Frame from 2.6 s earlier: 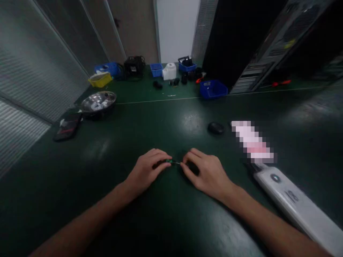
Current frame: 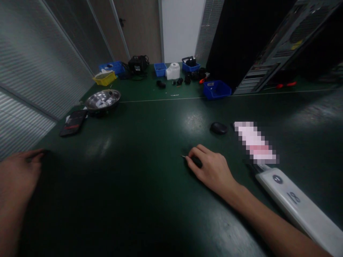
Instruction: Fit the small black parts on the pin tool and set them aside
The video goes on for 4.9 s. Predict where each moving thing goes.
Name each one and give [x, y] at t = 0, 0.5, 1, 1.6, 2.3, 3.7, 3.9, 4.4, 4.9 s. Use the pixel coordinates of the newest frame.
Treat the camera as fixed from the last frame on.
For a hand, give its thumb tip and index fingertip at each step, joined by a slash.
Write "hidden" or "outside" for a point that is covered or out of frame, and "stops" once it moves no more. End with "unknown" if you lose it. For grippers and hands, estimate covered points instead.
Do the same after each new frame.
small black part: hidden hidden [43, 155] [136, 146] [178, 153] [178, 160] [179, 161] [178, 159] [176, 159]

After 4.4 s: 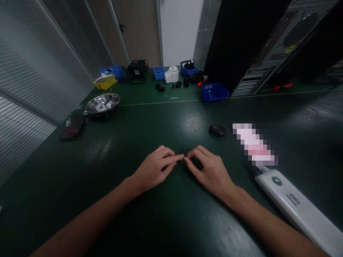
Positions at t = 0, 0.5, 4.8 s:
left hand: [175, 165]/[185, 156] [172, 167]/[180, 163] [135, 150]/[136, 146]

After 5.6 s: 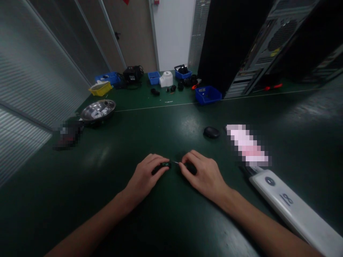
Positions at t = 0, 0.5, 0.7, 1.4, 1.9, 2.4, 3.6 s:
small black part: [167, 165] [171, 168] [172, 169] [173, 171] [173, 172] [172, 172] [168, 172]
left hand: [167, 169]/[171, 162] [166, 171]/[172, 165] [166, 172]/[173, 165] [168, 175]/[175, 168] [168, 176]/[176, 170] [168, 175]/[175, 168] [164, 179]/[172, 174]
right hand: [182, 164]/[184, 165] [180, 169]/[181, 169] [180, 169]/[181, 170] [178, 170]/[179, 171] [178, 172]/[179, 173] [177, 171]/[178, 174] [181, 168]/[182, 169]

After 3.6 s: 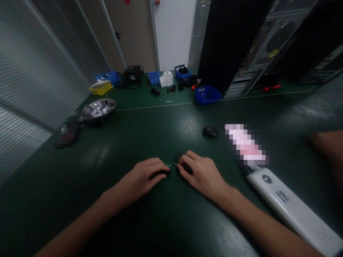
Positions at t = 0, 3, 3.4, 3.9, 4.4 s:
small black part: hidden [68, 153] [167, 163] [169, 165] [168, 166]
left hand: [163, 176]/[171, 172] [76, 150]/[74, 151] [166, 167]/[168, 166] [163, 168]/[170, 163] [163, 170]/[169, 164]

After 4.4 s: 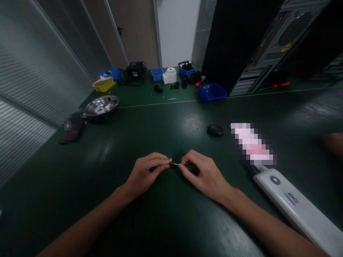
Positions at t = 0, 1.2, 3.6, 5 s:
small black part: hidden hidden [59, 149] [175, 162]
left hand: [167, 168]/[173, 163] [160, 168]/[175, 155] [66, 150]/[62, 151] [169, 166]/[177, 162]

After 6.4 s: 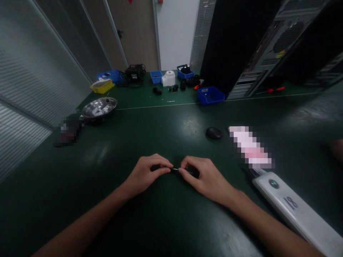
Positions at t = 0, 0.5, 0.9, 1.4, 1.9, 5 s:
black-handled pin tool: [189, 171] [188, 172] [187, 173] [189, 169] [191, 167] [193, 162]
left hand: [169, 171]/[173, 168] [170, 172]/[175, 169] [171, 175]/[177, 169] [170, 172]/[179, 162] [171, 173]/[177, 167] unknown
right hand: [181, 170]/[182, 173] [181, 171]/[182, 172] [180, 172]/[180, 173] [183, 166]/[183, 166] [185, 164]/[187, 166] [188, 160]/[191, 162]

